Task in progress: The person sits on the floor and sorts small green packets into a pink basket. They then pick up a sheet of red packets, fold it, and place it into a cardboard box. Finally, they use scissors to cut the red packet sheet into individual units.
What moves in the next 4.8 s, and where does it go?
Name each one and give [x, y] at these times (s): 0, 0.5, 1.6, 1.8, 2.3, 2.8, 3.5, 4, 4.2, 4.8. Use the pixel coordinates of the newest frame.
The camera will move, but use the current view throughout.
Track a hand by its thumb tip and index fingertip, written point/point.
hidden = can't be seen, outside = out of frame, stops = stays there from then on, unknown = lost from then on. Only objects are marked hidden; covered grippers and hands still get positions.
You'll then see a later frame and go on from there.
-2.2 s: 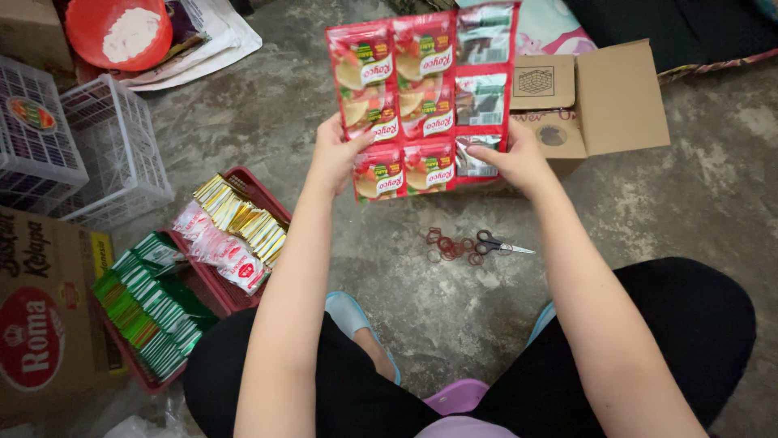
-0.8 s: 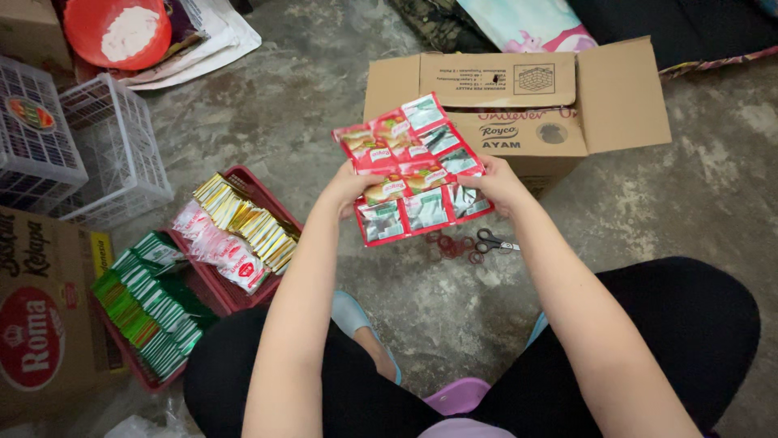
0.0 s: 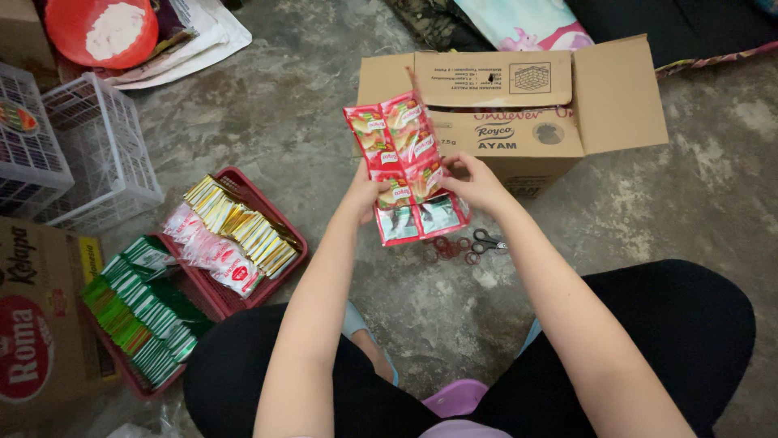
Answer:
short sheet of red Royco packets: [406, 170] [403, 169] [423, 161] [476, 183] [648, 214] stops
Royco cardboard box: [502, 114] [502, 114] [502, 114] [502, 114] [502, 114] [504, 98] [512, 86] [509, 104] [506, 108] [508, 95]
left hand: [390, 185]/[381, 154] [393, 190]/[377, 152] [419, 152]/[427, 150] [477, 179]/[487, 175] [466, 140]/[465, 138] [445, 136]/[437, 124] [458, 110]/[446, 84] [450, 182]/[450, 129] [452, 192]/[452, 142] [454, 162]/[455, 154]
right hand: [440, 179]/[443, 167] [443, 165]/[454, 157] [445, 157]/[461, 128] [500, 152]/[503, 141] [615, 194]/[640, 173] [531, 137]/[536, 126] [530, 105]/[548, 90] [537, 190]/[537, 141] [522, 201]/[522, 150] [512, 114]/[511, 124]

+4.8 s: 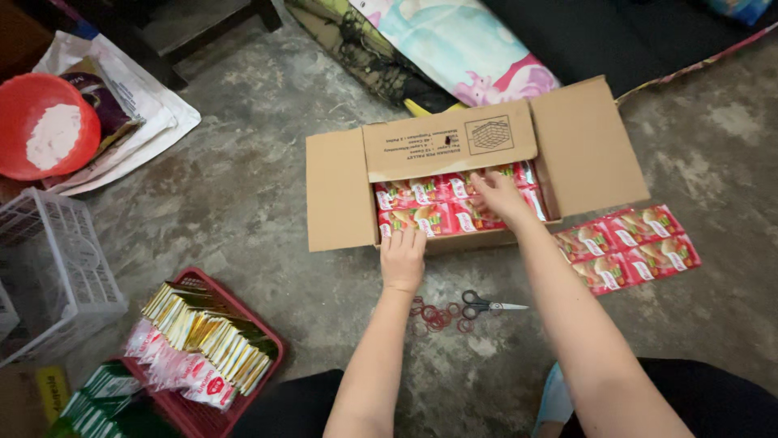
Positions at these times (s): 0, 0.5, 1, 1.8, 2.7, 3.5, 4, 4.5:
Royco cardboard box: [459, 183] [453, 171] [451, 173] [455, 181] [448, 183] [439, 209] [451, 209] [468, 205]
long sheet of red Royco packets: [456, 202] [456, 202] [456, 202] [456, 202] [445, 184] [436, 206] [425, 220] [377, 235]
left hand: [420, 245]/[419, 237] [417, 245]/[419, 239] [419, 246]/[421, 238] [421, 251]/[421, 235] [423, 270]/[419, 240] [440, 304]/[422, 287] [421, 306]/[410, 282] [297, 277]/[290, 265]
right hand: [471, 181]/[472, 188] [441, 152]/[444, 102] [440, 146]/[439, 115] [543, 206]/[554, 200] [491, 200]/[514, 192] [495, 201]/[499, 194] [441, 193]/[446, 187] [327, 350]/[323, 328]

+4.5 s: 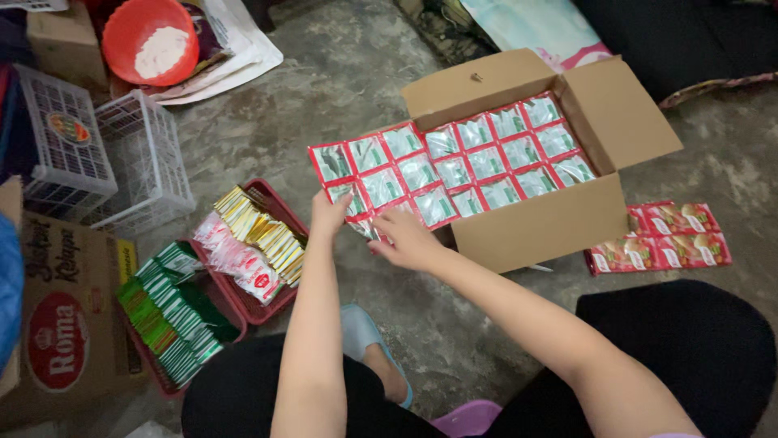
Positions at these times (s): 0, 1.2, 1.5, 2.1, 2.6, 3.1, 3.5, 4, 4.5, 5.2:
Royco cardboard box: [517, 161] [517, 161] [517, 161] [517, 161] [517, 161] [517, 161] [517, 161] [521, 145] [518, 153] [518, 153]
long sheet of red Royco packets: [432, 168] [388, 187] [390, 184] [409, 159] [440, 175] [443, 176] [449, 165] [440, 169] [426, 175] [431, 177]
black-handled scissors: [540, 268] [540, 268] [540, 268] [540, 268] [540, 268] [530, 272] [522, 276] [514, 280] [472, 183] [455, 197]
left hand: [350, 196]/[346, 184] [269, 207]/[261, 197] [268, 197]/[261, 188] [319, 147]/[319, 138] [376, 188]/[359, 164] [449, 210]/[445, 186] [448, 207]/[449, 179] [474, 231]/[462, 185] [351, 209]/[361, 218] [382, 244]/[387, 243]
right hand: [373, 247]/[373, 228] [416, 222]/[410, 198] [441, 219]/[418, 193] [464, 204]/[459, 198] [504, 208]/[508, 207] [518, 270]/[513, 257] [492, 258]/[488, 244] [489, 287]/[486, 273] [491, 196]/[491, 181] [474, 206]/[475, 197]

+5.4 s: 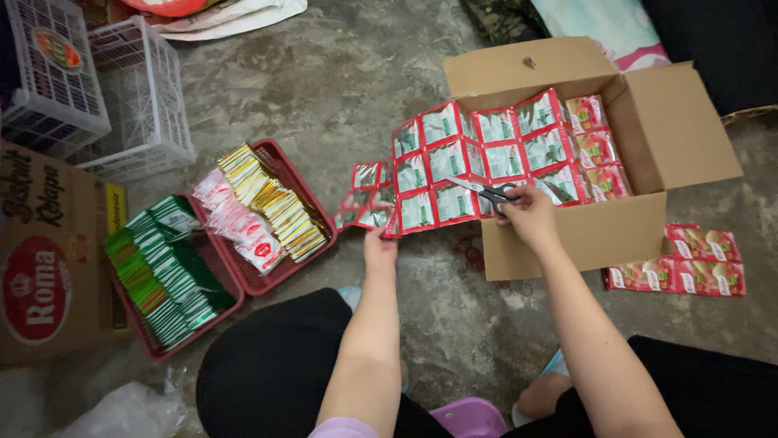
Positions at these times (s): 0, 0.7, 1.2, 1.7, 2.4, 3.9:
long sheet of red Royco packets: [452, 162] [414, 167] [434, 165] [459, 160] [480, 153] [485, 151]
black-handled scissors: [485, 192] [416, 204] [443, 220] [475, 192] [515, 184] [480, 245]
left hand: [382, 218]/[375, 208] [352, 207]/[330, 181] [342, 206]/[338, 196] [419, 207]/[410, 191] [462, 200]/[447, 188] [464, 202]/[453, 180]
right hand: [502, 204]/[506, 194] [426, 226]/[440, 215] [444, 234]/[462, 228] [474, 203]/[488, 205] [513, 195]/[529, 198] [484, 260]/[469, 270]

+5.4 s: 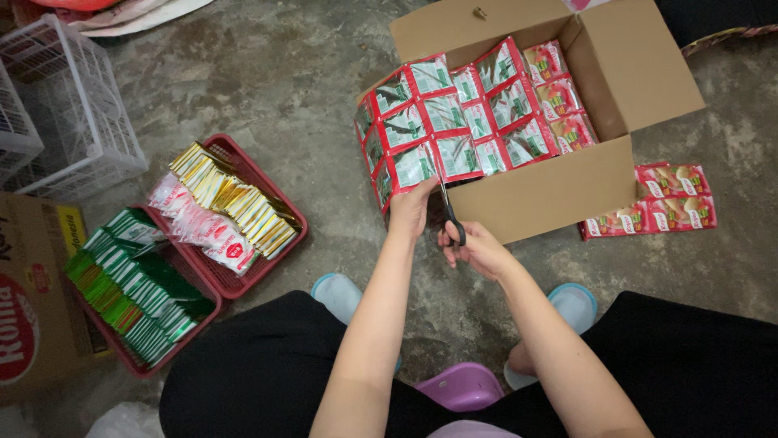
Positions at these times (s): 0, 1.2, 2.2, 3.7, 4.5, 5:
black-handled scissors: [449, 209] [444, 204] [444, 189] [442, 173] [438, 163] [444, 172]
right hand: [451, 224]/[444, 239] [442, 212]/[447, 233] [439, 196]/[453, 219] [439, 173]/[441, 198] [431, 156]/[439, 192] [437, 176]/[448, 199]

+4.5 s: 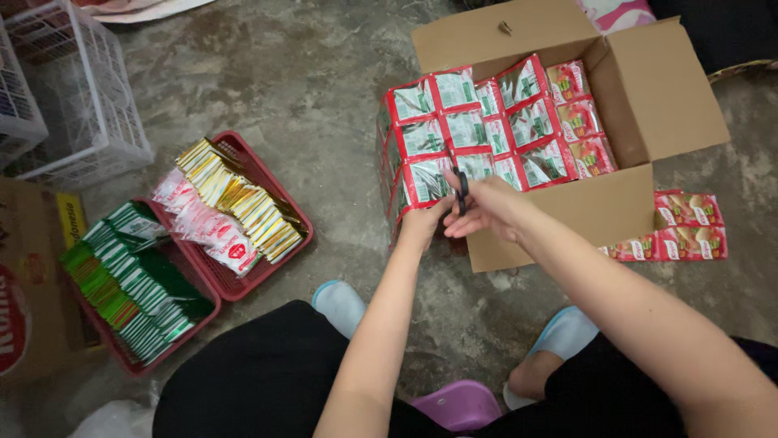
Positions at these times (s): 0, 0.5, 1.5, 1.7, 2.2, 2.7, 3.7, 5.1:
black-handled scissors: [458, 180] [462, 188] [458, 180] [459, 174] [458, 169] [463, 164] [454, 152] [458, 138]
left hand: [451, 198]/[448, 186] [450, 200]/[443, 182] [452, 199]/[447, 182] [454, 201]/[450, 185] [453, 202]/[446, 180] [449, 200]/[442, 179] [454, 204]/[446, 178] [456, 243]/[443, 259]
right hand: [453, 173]/[456, 209] [456, 193]/[464, 216] [451, 187]/[463, 212] [451, 181]/[463, 206] [450, 178]/[465, 205] [468, 166]/[462, 192] [449, 148]/[448, 170] [452, 141]/[462, 166]

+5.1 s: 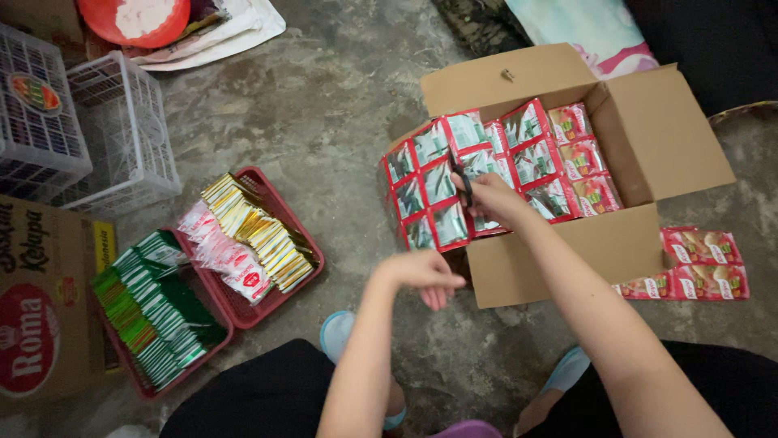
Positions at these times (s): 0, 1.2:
left hand: [458, 274]/[446, 289] [426, 135]/[431, 121]

